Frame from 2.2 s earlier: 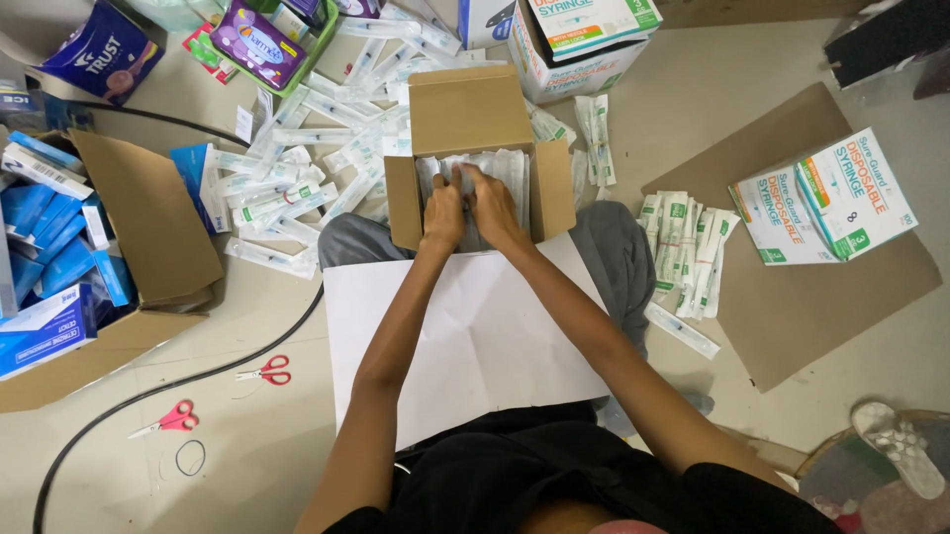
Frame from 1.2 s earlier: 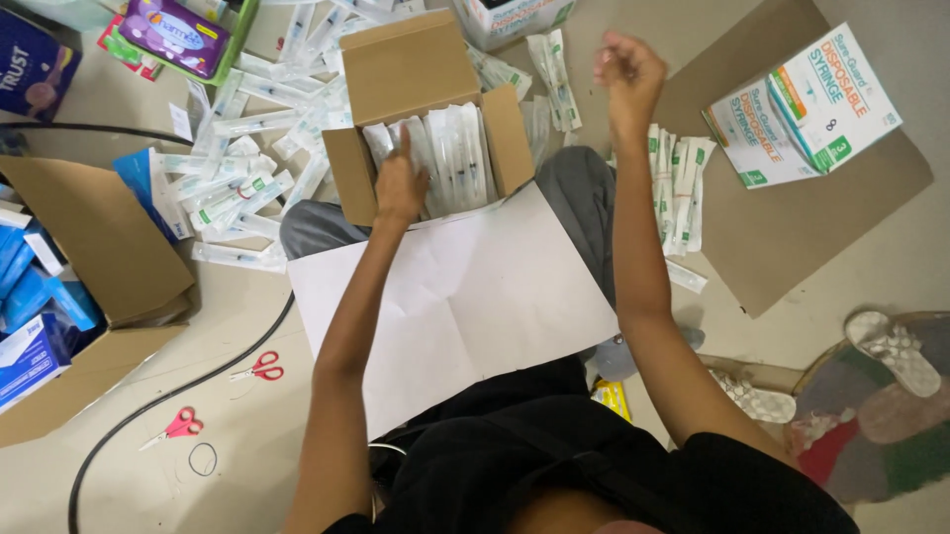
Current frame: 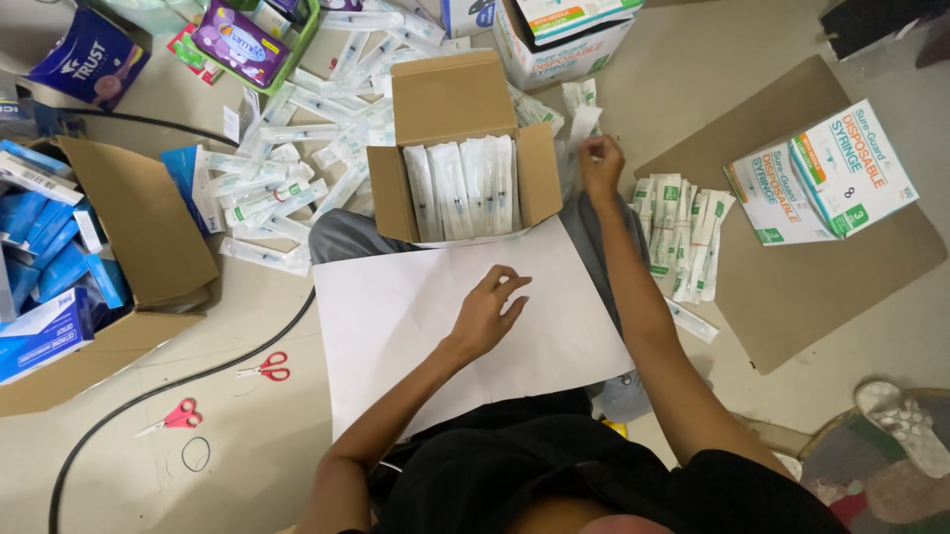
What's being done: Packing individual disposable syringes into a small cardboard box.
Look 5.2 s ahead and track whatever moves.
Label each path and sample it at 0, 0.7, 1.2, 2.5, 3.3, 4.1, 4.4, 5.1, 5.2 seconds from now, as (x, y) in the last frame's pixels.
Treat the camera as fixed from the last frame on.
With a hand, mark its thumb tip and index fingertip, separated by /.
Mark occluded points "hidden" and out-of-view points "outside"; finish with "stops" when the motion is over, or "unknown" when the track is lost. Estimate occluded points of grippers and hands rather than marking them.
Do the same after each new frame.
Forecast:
wrapped disposable syringe: (577, 145) (471, 143) (475, 180) (485, 142) (491, 164) (494, 168) hidden hidden hidden
left hand: (524, 300)/(527, 281) (487, 177)/(483, 154) (465, 192)/(461, 193) (476, 174)/(486, 167) (486, 187)/(480, 177) (496, 214)/(489, 150) stops
right hand: (579, 142)/(584, 143) (508, 170)/(518, 147) (538, 181)/(504, 153) (489, 187)/(510, 139) (485, 172)/(502, 114) (500, 182)/(504, 133) (492, 186)/(502, 144) (500, 173)/(495, 154) (498, 171)/(495, 155)

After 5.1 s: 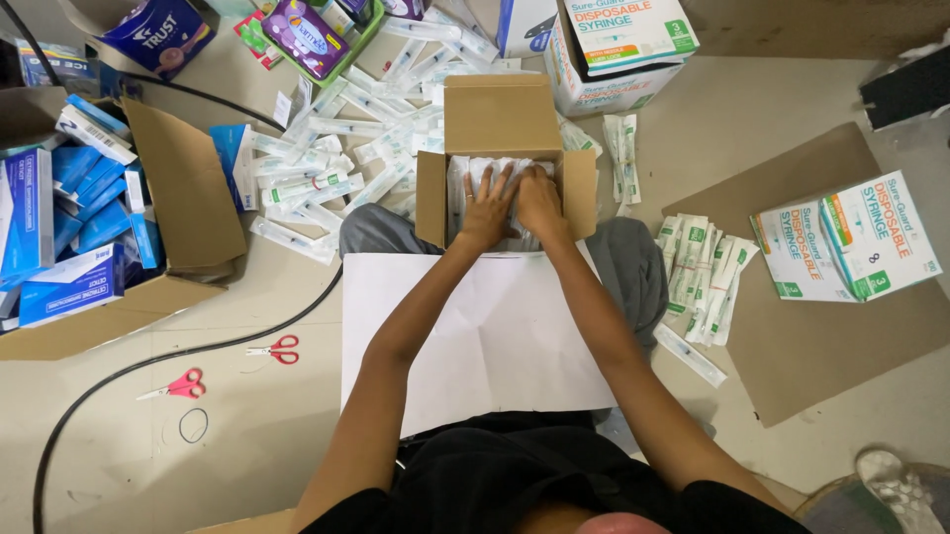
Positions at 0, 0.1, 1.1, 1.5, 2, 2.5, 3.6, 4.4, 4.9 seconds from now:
wrapped disposable syringe: hidden hidden hidden hidden hidden hidden (440, 172) (451, 206) (471, 169)
left hand: (517, 237)/(518, 174) (517, 237)/(518, 172) (504, 222)/(509, 163) (398, 180)/(396, 164) (368, 135)/(362, 104) (354, 132)/(358, 124) (434, 213)/(409, 171) (441, 220)/(423, 233) (452, 192)/(450, 172)
right hand: (528, 192)/(525, 174) (526, 191)/(525, 175) (523, 201)/(521, 168) (506, 215)/(497, 193) (490, 223)/(483, 214) (502, 225)/(494, 216) (456, 203)/(459, 185) (463, 215)/(466, 224) (473, 187)/(475, 182)

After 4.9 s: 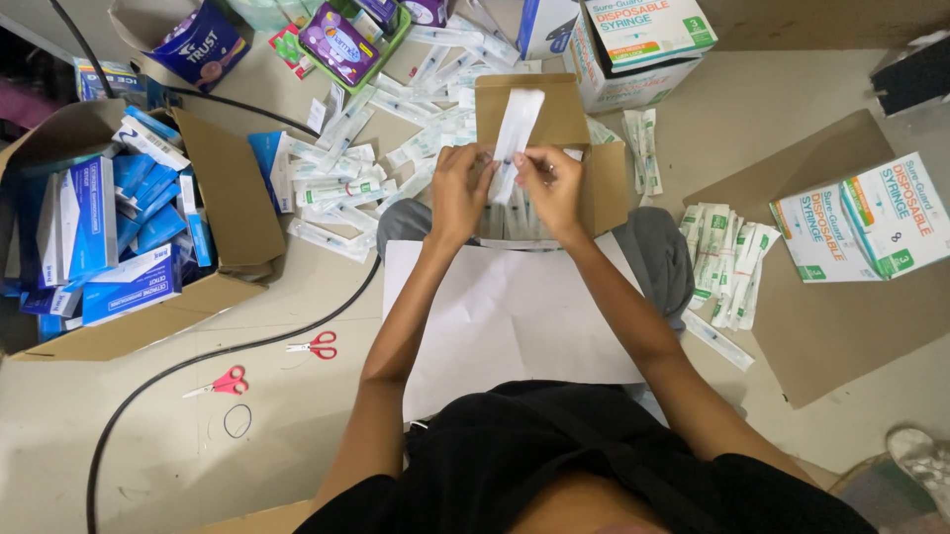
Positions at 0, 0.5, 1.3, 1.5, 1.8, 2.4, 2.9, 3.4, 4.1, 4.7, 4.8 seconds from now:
wrapped disposable syringe: (514, 144) (486, 165) hidden hidden hidden hidden hidden hidden hidden hidden hidden
wrapped disposable syringe: hidden hidden hidden hidden hidden hidden hidden (443, 94) (535, 147) (492, 175) (496, 178)
left hand: (494, 168)/(494, 148) (486, 194)/(490, 165) (494, 193)/(488, 190) (496, 194)/(488, 180) (500, 158)/(510, 139) (437, 112)/(443, 90) (435, 115)/(438, 113) (442, 173)/(442, 170) (514, 242)/(497, 229) (486, 197)/(491, 190) (489, 198)/(491, 185)
right hand: (515, 162)/(516, 158) (496, 185)/(497, 184) (496, 203)/(503, 200) (503, 209)/(507, 203) (508, 209)/(516, 205) (530, 193)/(536, 198) (526, 191)/(532, 195) (514, 157)/(504, 151) (526, 181)/(531, 179) (514, 216)/(519, 194) (521, 209)/(526, 179)

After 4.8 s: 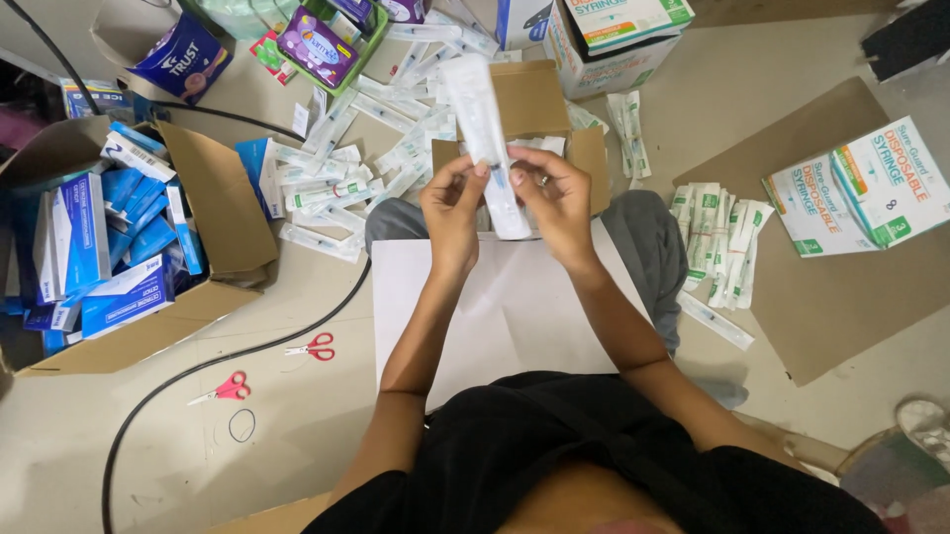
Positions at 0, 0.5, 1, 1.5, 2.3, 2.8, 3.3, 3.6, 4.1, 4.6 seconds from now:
left hand: (482, 169)/(483, 156) (493, 179)/(491, 164) (493, 165)/(486, 176) (488, 176)/(479, 137) (495, 180)/(494, 153) (516, 172)/(507, 132) (410, 131)/(405, 126) (427, 145)/(410, 115) (409, 142)/(406, 134) (377, 139)/(371, 143)
right hand: (513, 175)/(516, 145) (511, 166)/(509, 164) (506, 162)/(522, 162) (501, 169)/(504, 171) (505, 185)/(515, 166) (508, 175)/(514, 169) (498, 201)/(502, 190) (503, 207)/(504, 197) (505, 203)/(504, 195) (498, 164)/(498, 154)

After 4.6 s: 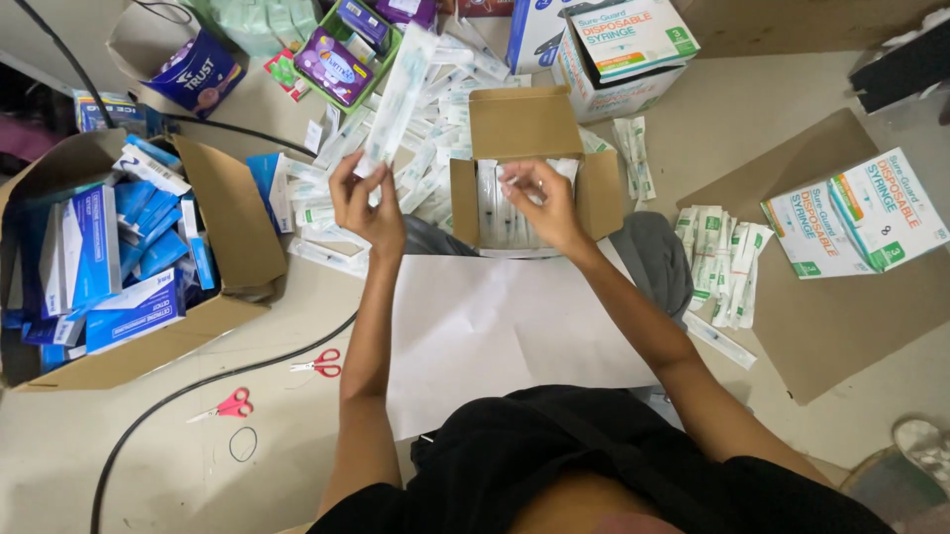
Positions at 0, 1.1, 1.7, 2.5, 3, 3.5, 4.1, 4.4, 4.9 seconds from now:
wrapped disposable syringe: (395, 108) (511, 158) (522, 196) hidden hidden hidden hidden hidden hidden
left hand: (385, 165)/(380, 169) (451, 198)/(440, 209) (516, 227)/(512, 193) (520, 229)/(514, 182) (511, 225)/(510, 184) (503, 234)/(498, 189) (524, 224)/(525, 209) (534, 228)/(535, 216) (532, 225)/(532, 213)
right hand: (505, 191)/(504, 181) (561, 152)/(588, 104) (527, 168)/(530, 152) (526, 188)/(521, 165) (523, 205)/(518, 182) (627, 160)/(631, 145) (584, 199)/(591, 195) (587, 188)/(587, 189) (617, 174)/(621, 176)

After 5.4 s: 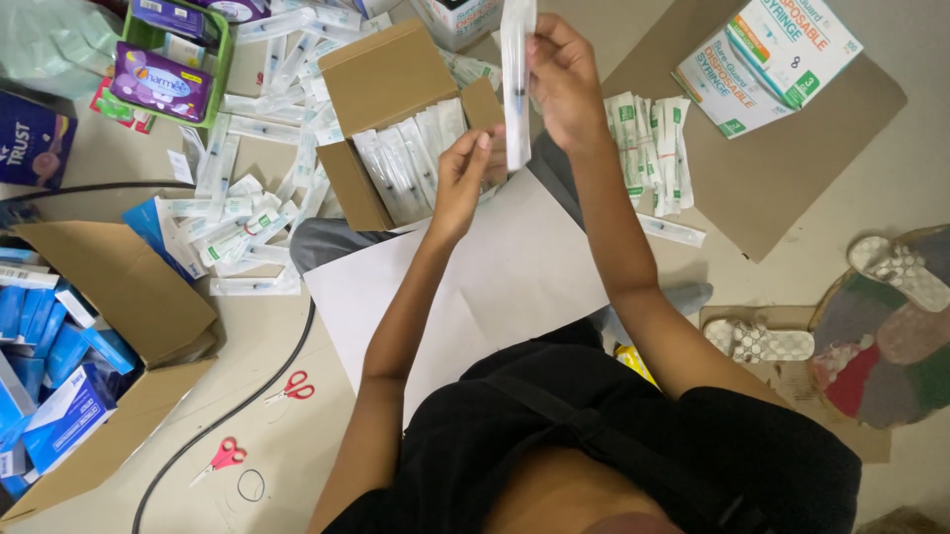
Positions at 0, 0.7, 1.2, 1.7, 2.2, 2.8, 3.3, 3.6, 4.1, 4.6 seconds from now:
wrapped disposable syringe: (517, 82) (481, 93) (436, 99) (451, 120) (451, 112) hidden hidden hidden hidden hidden
left hand: (488, 141)/(504, 132) (477, 169)/(465, 168) (420, 146)/(403, 126) (466, 165)/(449, 112) (470, 161)/(457, 109) (401, 152)/(379, 118) (409, 145)/(380, 111) (408, 144)/(366, 122) (411, 138)/(375, 121) (402, 136)/(366, 110)
right hand: (529, 43)/(525, 32) (473, 54)/(450, 46) (439, 75)/(445, 72) (457, 111)/(454, 84) (455, 120)/(438, 104) (407, 138)/(423, 109) (417, 149)/(416, 97) (519, 41)/(518, 28) (501, 91)/(506, 66) (511, 97)/(515, 68)

